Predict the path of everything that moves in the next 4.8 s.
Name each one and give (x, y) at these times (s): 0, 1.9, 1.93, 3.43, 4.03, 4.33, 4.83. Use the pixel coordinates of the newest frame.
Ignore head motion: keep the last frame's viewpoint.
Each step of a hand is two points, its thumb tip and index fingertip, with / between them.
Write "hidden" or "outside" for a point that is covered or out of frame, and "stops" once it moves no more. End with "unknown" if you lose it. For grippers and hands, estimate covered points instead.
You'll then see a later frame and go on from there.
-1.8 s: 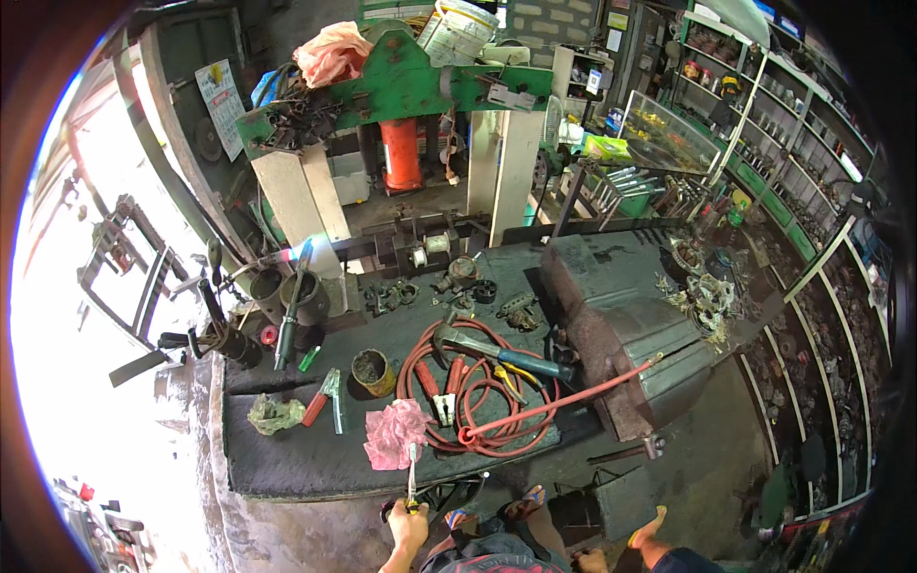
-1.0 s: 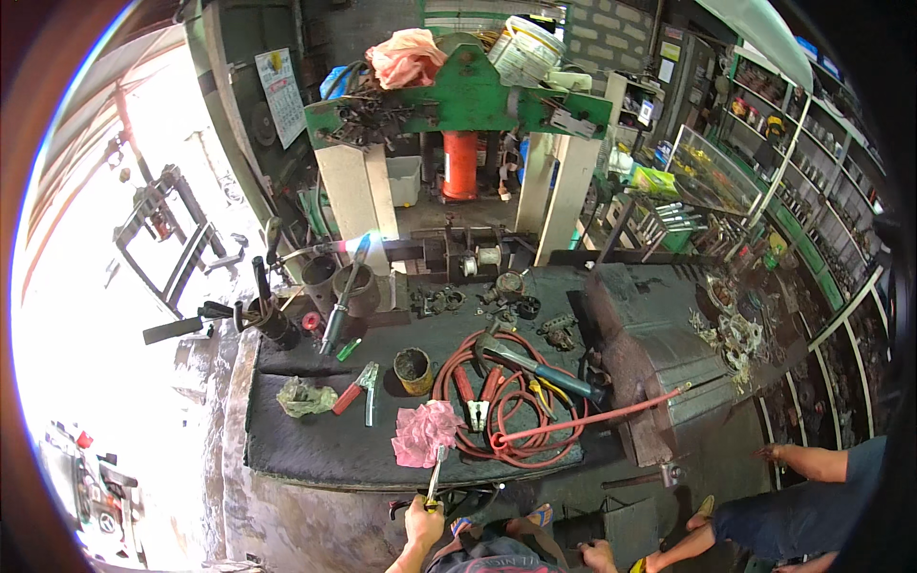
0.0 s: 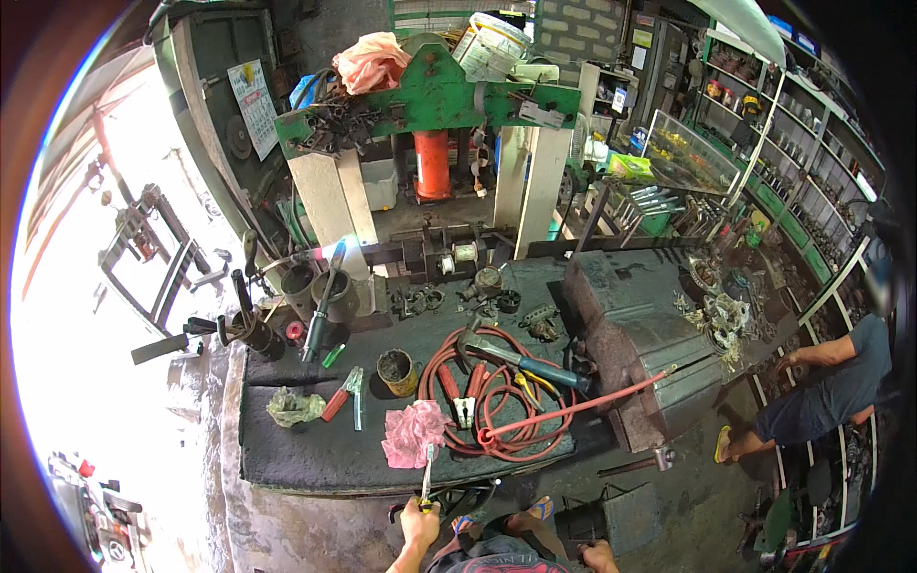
yellow-handled pliers with metal clamp piece: (427, 481) (425, 485) (425, 485) (426, 482) (440, 475) (443, 471) (414, 497)
left hand: (437, 504)/(426, 508) (434, 505)/(422, 508) (434, 505)/(422, 508) (432, 502)/(422, 505) (442, 495)/(436, 492) (440, 488)/(441, 492) (428, 523)/(422, 518)
right hand: (578, 547)/(584, 547) (570, 546)/(576, 548) (569, 547)/(576, 548) (567, 540)/(572, 543) (560, 504)/(568, 503) (548, 492)/(555, 491) (566, 503)/(571, 506)

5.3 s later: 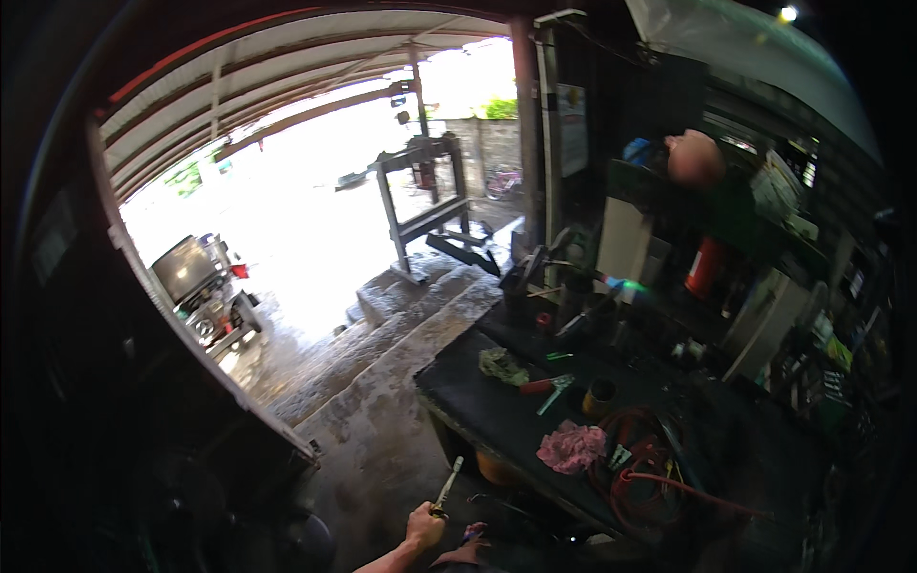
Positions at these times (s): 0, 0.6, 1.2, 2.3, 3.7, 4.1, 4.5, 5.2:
yellow-handled pliers with metal clamp piece: (446, 490) (432, 451) (422, 434) (423, 447) stops
black-handled soldering iron: (587, 318) (587, 318) (591, 317) (637, 343) stops
left hand: (445, 514)/(436, 513) (421, 469)/(426, 473) (410, 467)/(416, 469) (416, 486)/(413, 488) (421, 483)/(420, 485) stops
right hand: outside (572, 388)/(562, 398) (572, 326)/(572, 332) (632, 379)/(634, 379) (642, 375)/(657, 373) (642, 374)/(658, 372) (643, 375)/(659, 372) (636, 372)/(642, 373)

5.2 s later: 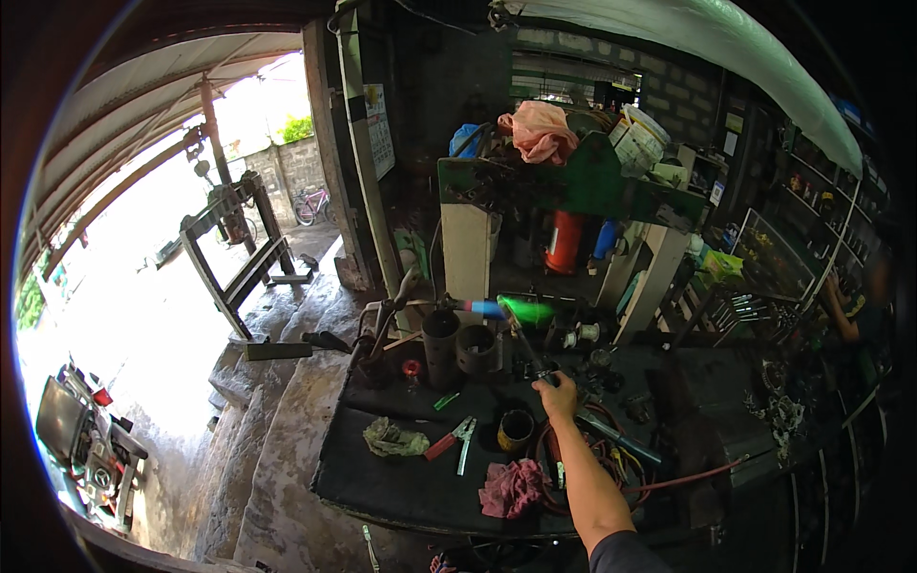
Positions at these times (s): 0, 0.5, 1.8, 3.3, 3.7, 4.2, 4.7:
yellow-handled pliers with metal clamp piece: (371, 552) (371, 558) (379, 547) (355, 555) (353, 557) (369, 544) (398, 524)
black-handled soldering iron: (532, 351) (523, 357) (575, 418) (504, 338) stops
left hand: outside outside (395, 569)/(387, 572) outside outside (382, 567)/(383, 568) (409, 548)/(401, 550)
right hand: (536, 382)/(543, 379) (534, 383)/(535, 389) (598, 426)/(607, 413) (487, 362)/(493, 366) stops

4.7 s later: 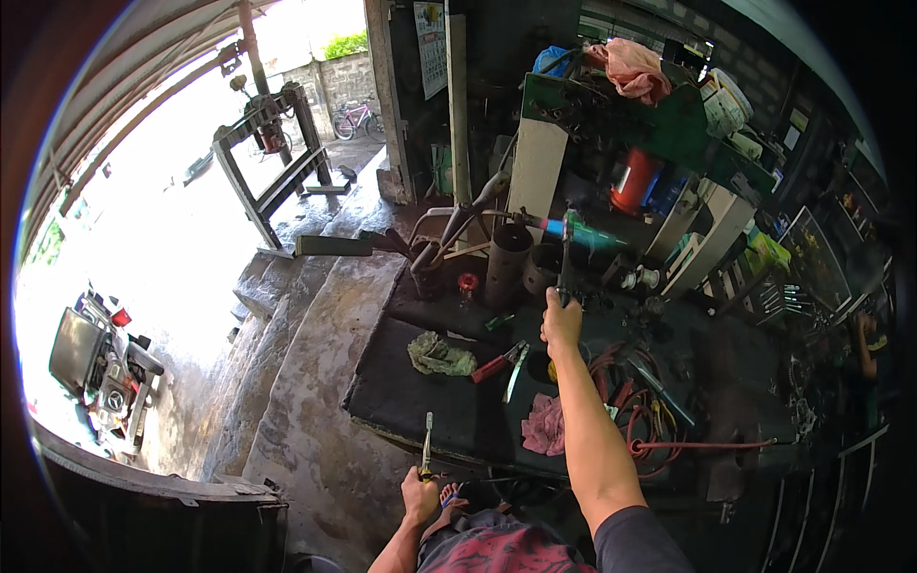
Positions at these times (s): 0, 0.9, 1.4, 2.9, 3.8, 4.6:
left hand: (435, 476)/(426, 478) (423, 467)/(419, 465) (418, 459)/(419, 459) (423, 468)/(419, 464) stops

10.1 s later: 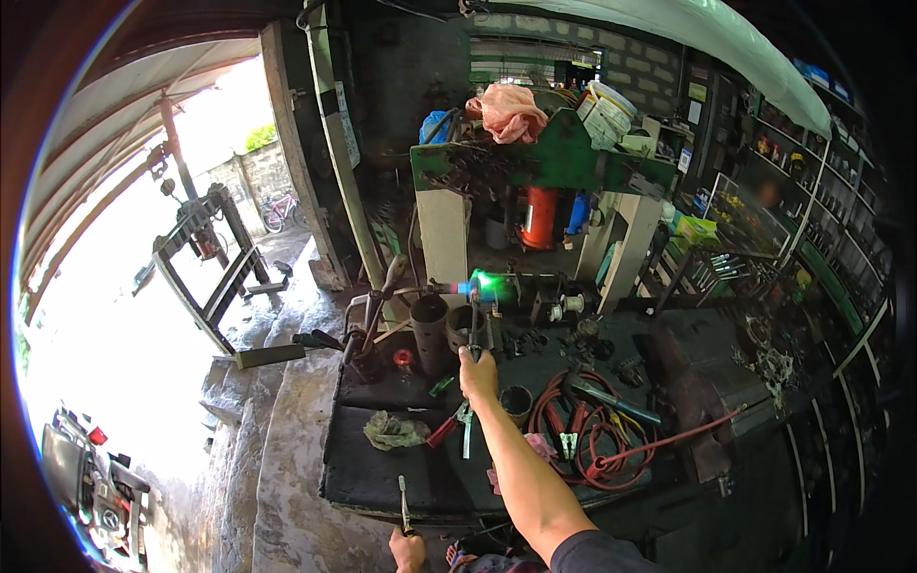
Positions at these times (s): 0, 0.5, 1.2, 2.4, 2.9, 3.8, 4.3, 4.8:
black-handled soldering iron: (476, 322) (475, 323) (475, 323) (474, 322) (475, 323) (475, 334) (487, 325) (535, 331)
right hand: (463, 347)/(470, 355) (464, 348)/(467, 359) (464, 347)/(466, 360) (464, 348)/(466, 359) (464, 347)/(466, 360) (477, 342)/(464, 355) (478, 346)/(479, 357) (538, 352)/(544, 359)

